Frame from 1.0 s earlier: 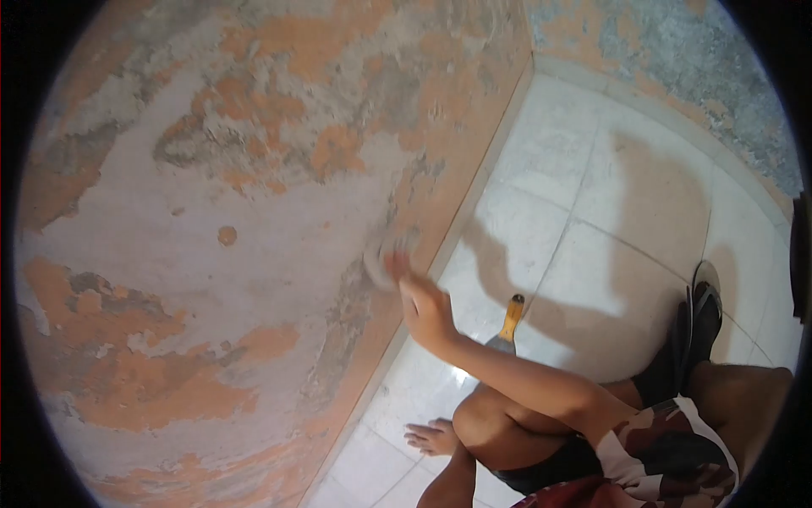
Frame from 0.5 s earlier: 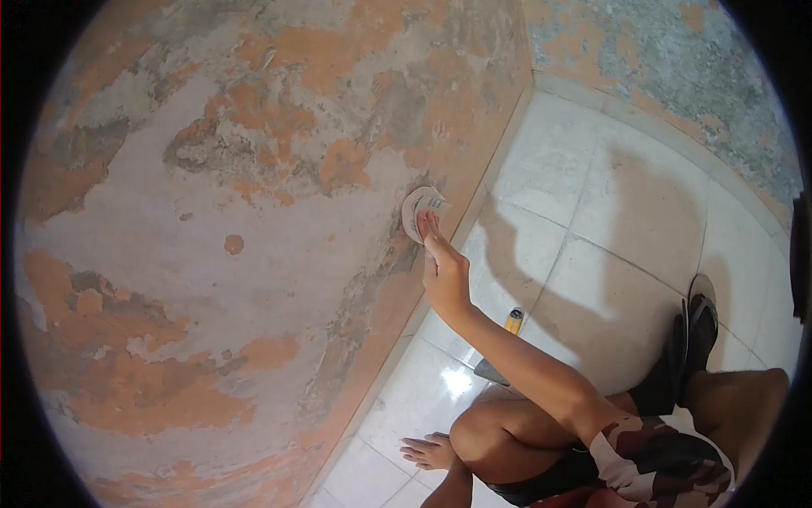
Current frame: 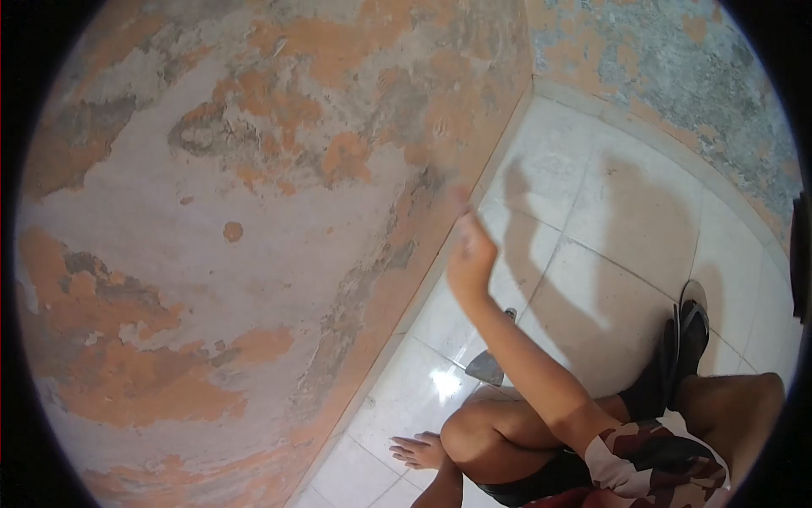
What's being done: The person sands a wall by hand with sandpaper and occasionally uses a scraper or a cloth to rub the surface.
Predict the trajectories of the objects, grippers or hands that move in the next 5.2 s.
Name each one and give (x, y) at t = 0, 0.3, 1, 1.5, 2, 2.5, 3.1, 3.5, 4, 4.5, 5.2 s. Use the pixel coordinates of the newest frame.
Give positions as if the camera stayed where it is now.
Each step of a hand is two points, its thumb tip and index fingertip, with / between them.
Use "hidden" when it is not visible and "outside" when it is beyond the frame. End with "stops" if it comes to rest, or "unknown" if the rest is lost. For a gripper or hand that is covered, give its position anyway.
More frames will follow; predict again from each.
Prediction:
folded reddish-brown sandpaper sheet: (447, 193) (443, 177) (421, 201) (432, 161) (406, 213) (469, 158) (402, 264) (380, 288) (385, 289) (477, 203) (494, 263)
right hand: (452, 232)/(441, 201) (460, 210)/(453, 199) (439, 218)/(429, 188) (436, 209)/(430, 180) (436, 222)/(425, 196) (448, 214)/(446, 189) (422, 282)/(411, 256) (403, 309)/(390, 289) (409, 313)/(400, 305) (474, 216)/(496, 164) (496, 258)/(477, 211)

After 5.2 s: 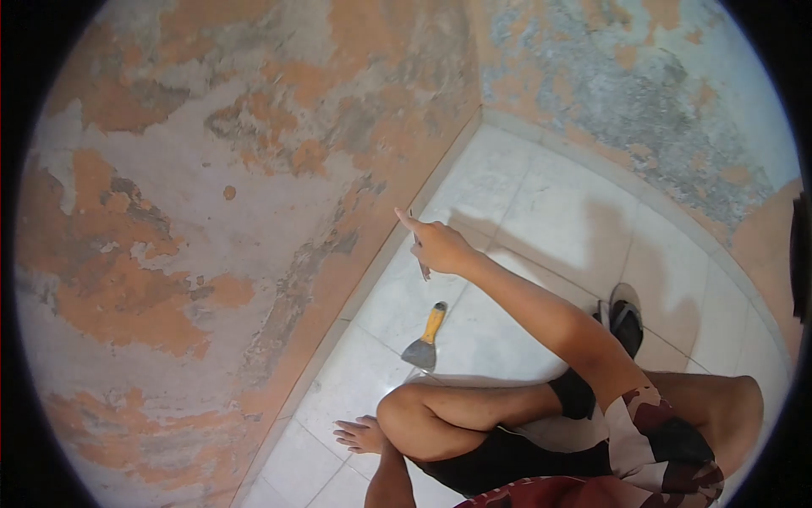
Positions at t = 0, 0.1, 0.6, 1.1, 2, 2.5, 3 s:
folded reddish-brown sandpaper sheet: (420, 251) (455, 235) (674, 116) (455, 243) (415, 282) (464, 297) (471, 279)
right hand: (421, 247)/(409, 209) (457, 234)/(444, 208) (683, 124)/(685, 103) (465, 249)/(461, 232) (422, 283)/(416, 248) (458, 299)/(459, 285) (480, 288)/(476, 272)

